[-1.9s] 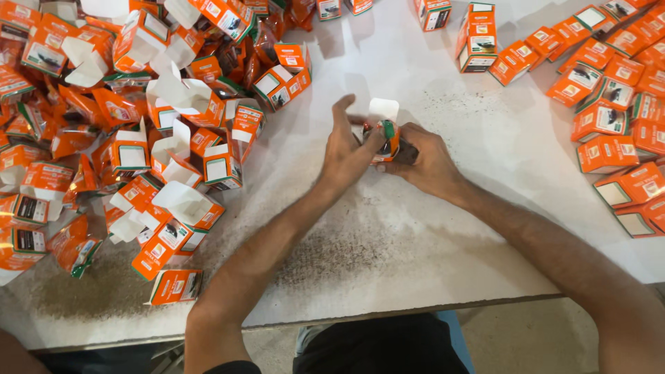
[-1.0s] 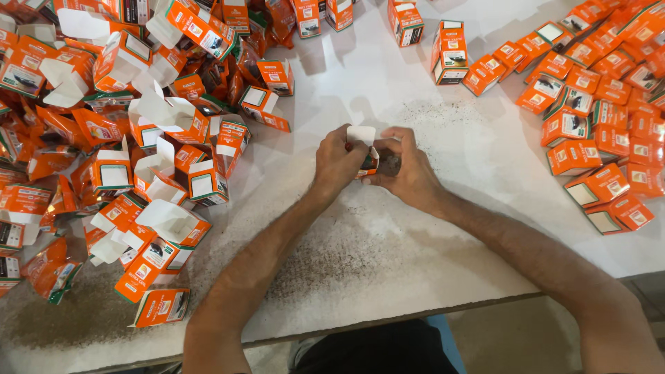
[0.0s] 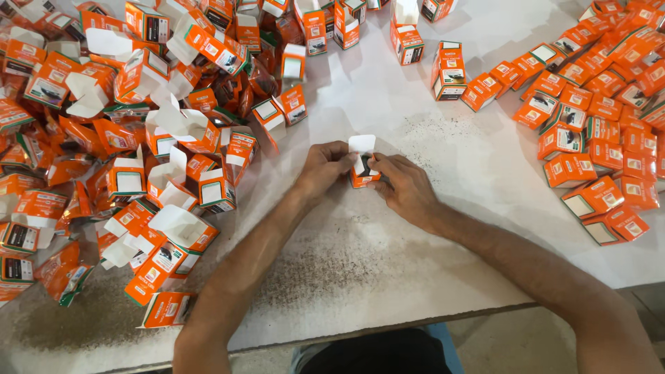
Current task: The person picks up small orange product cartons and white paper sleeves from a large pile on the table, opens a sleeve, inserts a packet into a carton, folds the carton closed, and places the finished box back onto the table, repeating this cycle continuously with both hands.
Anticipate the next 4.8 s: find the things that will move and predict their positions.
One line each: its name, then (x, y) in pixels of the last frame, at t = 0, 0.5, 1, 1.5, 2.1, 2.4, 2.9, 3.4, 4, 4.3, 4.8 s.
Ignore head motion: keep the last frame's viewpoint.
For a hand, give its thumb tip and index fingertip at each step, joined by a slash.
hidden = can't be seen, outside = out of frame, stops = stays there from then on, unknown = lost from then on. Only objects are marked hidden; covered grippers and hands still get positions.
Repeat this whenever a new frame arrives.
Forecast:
small orange carton: (364, 169) (366, 169) (367, 169) (449, 90) stops
small orange carton: hidden hidden hidden hidden (327, 139) (299, 133) (299, 133) (345, 150) (368, 168) (364, 172) (362, 173)
orange and green packet: hidden hidden hidden hidden hidden hidden (303, 95) (284, 63) (370, 174) (363, 175) hidden
left hand: (354, 154)/(358, 156) (367, 183)/(369, 162) (358, 188)/(367, 177) (295, 92)/(291, 77) (291, 77)/(295, 55) (278, 95)/(283, 91) (300, 104)/(304, 87) (300, 81)/(277, 65) (363, 188)/(365, 165) (356, 178)/(353, 156) (357, 175)/(359, 165)
right hand: (371, 186)/(372, 165) (370, 183)/(388, 157) (368, 189)/(376, 150) (384, 160)/(408, 111) (374, 164)/(384, 123) (336, 179)/(356, 119) (319, 162)/(329, 107) (343, 175)/(353, 135) (362, 197)/(371, 164) (362, 199)/(369, 166) (368, 193)/(367, 164)

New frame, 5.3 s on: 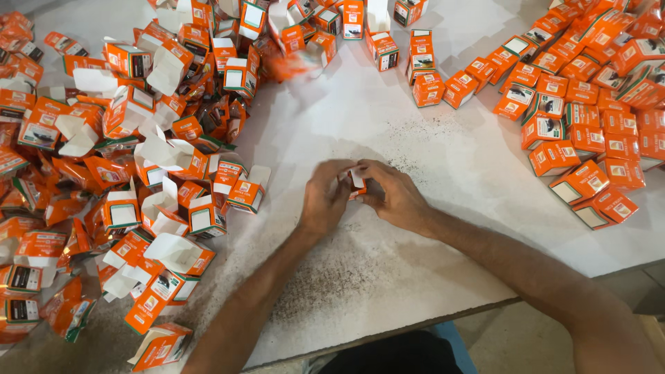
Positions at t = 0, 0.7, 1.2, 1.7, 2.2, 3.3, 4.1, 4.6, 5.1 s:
small orange carton: (428, 89) (428, 89) (448, 83) hidden hidden hidden hidden hidden hidden
small orange carton: (354, 183) (356, 181) (434, 101) (471, 77) stops
small orange carton: hidden hidden hidden hidden hidden hidden (295, 148) (335, 180) (364, 179)
left hand: (344, 180)/(349, 164) (345, 200)/(354, 182) (333, 198)/(327, 175) (317, 229)/(305, 197) (212, 251)/(124, 226) (252, 62)/(249, 59) (248, 162)/(238, 128) (244, 162)/(235, 132) (308, 146)/(307, 128)
right hand: (358, 199)/(359, 175) (358, 200)/(359, 187) (430, 116)/(443, 81) (386, 103)/(393, 62) (280, 248)/(254, 168) (303, 242)/(279, 191) (314, 194)/(301, 150) (334, 194)/(336, 156) (368, 196)/(371, 164)

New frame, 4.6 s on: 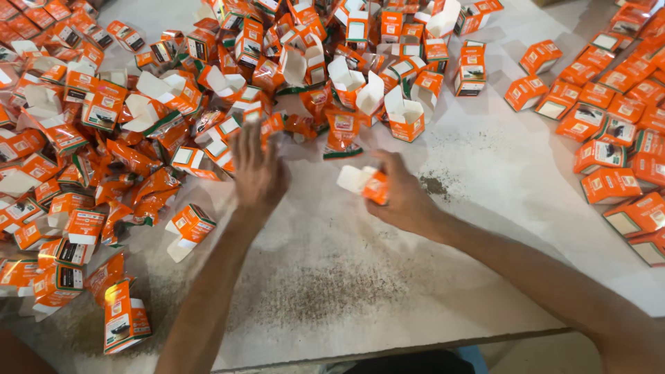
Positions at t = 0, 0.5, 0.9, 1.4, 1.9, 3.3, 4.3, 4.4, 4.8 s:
small orange carton: (372, 186) (401, 188) (398, 201) (383, 205) (379, 204) (391, 207) (510, 120) stops
orange and green packet: (342, 133) (341, 135) (389, 206) (385, 207) (381, 204) hidden hidden hidden hidden
small orange carton: hidden hidden hidden hidden hidden hidden (422, 168) (414, 169) (392, 185)
orange and green packet: hidden hidden hidden hidden hidden hidden hidden (398, 96) (355, 158)
left hand: (282, 159)/(278, 130) (346, 150)/(347, 132) (390, 213)/(396, 201) (377, 201)/(377, 189) (371, 192)/(372, 190) (373, 225)/(379, 212) (412, 105)/(402, 93) (403, 114)/(396, 82) (346, 163)/(347, 141)
right hand: (369, 200)/(375, 162) (404, 205)/(411, 173) (396, 216)/(401, 188) (383, 226)/(386, 187) (382, 227)/(389, 192) (381, 224)/(382, 205) (414, 186)/(434, 162) (410, 187)/(430, 163) (396, 207)/(405, 176)

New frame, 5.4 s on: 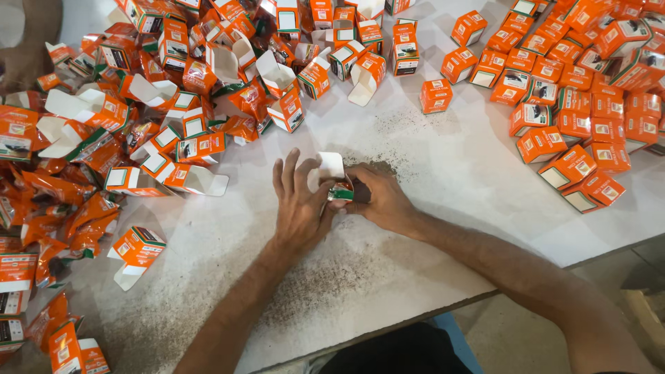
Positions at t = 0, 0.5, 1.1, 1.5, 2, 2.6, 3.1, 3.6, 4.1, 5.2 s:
small orange carton: (336, 184) (337, 183) (337, 188) (342, 189) (344, 188) (344, 186) (407, 91) stops
small orange carton: (367, 75) (367, 75) (367, 75) (367, 75) (367, 75) (367, 75) (368, 73) (353, 134) (338, 190) (326, 184)
orange and green packet: (240, 128) (240, 128) (240, 128) (240, 128) (240, 128) (240, 128) (240, 128) (263, 155) (325, 193) (325, 184)
left hand: (340, 203)/(334, 181) (341, 178)/(340, 171) (328, 177)/(332, 180) (342, 203)/(344, 177) (338, 198)/(339, 185) (330, 206)/(340, 192) (276, 162)/(279, 134) (262, 165)/(261, 141) (326, 208)/(326, 193) (333, 187)/(327, 169)
right hand: (342, 212)/(342, 176) (341, 209)/(347, 168) (342, 208)/(341, 183) (347, 202)/(355, 175) (341, 204)/(352, 171) (345, 197)/(341, 160) (376, 83)/(358, 61) (344, 156)/(355, 117) (340, 211)/(339, 183) (345, 203)/(336, 168)

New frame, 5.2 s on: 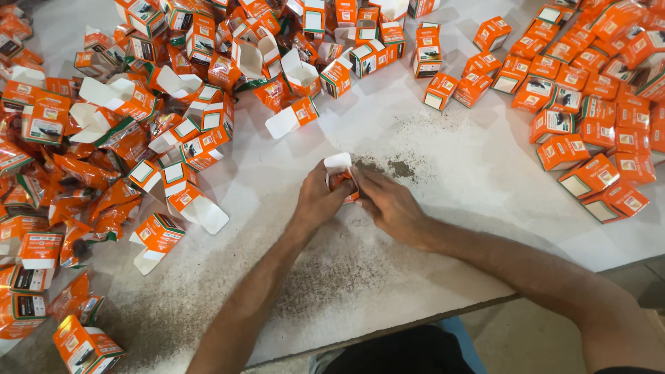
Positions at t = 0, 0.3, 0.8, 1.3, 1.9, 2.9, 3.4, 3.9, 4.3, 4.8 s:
small orange carton: (343, 182) (340, 184) (346, 187) (349, 192) (348, 190) (443, 83) stops
small orange carton: (298, 113) (298, 113) (298, 113) (298, 113) (298, 113) (357, 167) (357, 185) (346, 180) (342, 178) (339, 181)
orange and green packet: (272, 93) (272, 93) (272, 93) (272, 93) (272, 93) (287, 119) (347, 182) (349, 185) (344, 182) hidden
left hand: (349, 185)/(343, 168) (330, 179)/(343, 174) (338, 181)/(341, 165) (348, 208)/(346, 187) (339, 221)/(346, 200) (288, 142)/(303, 111) (343, 201)/(343, 185) (342, 180)/(342, 175) (338, 178)/(327, 160) (327, 172)/(338, 171)
right hand: (360, 202)/(354, 167) (365, 199)/(353, 169) (358, 206)/(349, 171) (361, 206)/(365, 180) (349, 213)/(345, 165) (357, 190)/(358, 158) (353, 200)/(349, 179) (346, 207)/(347, 179) (351, 202)/(355, 156) (353, 201)/(345, 175)

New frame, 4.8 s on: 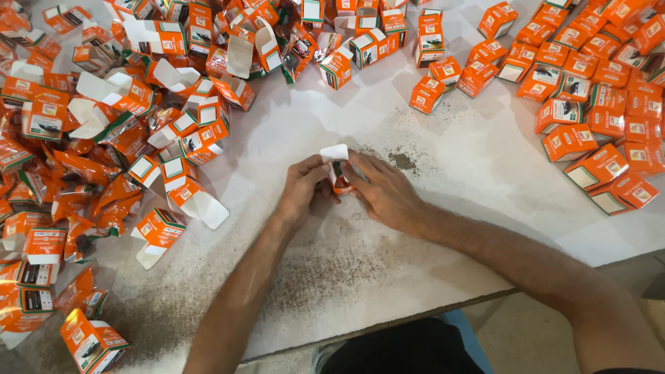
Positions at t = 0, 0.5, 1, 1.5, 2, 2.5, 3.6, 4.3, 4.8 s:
small orange carton: (476, 78) (476, 78) (476, 78) (497, 38) hidden hidden hidden hidden hidden
small orange carton: (339, 175) (345, 179) (347, 175) (448, 72) (459, 64) stops
small orange carton: (336, 69) (336, 69) (336, 69) (339, 70) (388, 102) (370, 126) (350, 164) stops
orange and green packet: hidden hidden hidden (328, 46) (328, 46) (351, 98) (349, 159) (345, 170) hidden
orange and green packet: (298, 52) (298, 52) (298, 52) (298, 52) (298, 52) (296, 118) (267, 146) stops
left hand: (328, 165)/(339, 164) (346, 196)/(346, 172) (353, 199)/(347, 188) (344, 97)/(327, 61) (344, 84)/(342, 58) (345, 115)/(352, 97) (345, 181)/(348, 160) (343, 168)/(338, 156) (334, 162)/(340, 159)
right hand: (355, 195)/(346, 168) (355, 193)/(358, 164) (352, 195)/(346, 159) (445, 94)/(466, 58) (378, 130)/(390, 106) (368, 157)/(372, 125) (349, 196)/(354, 164) (350, 191)/(354, 151) (355, 187)/(349, 163)

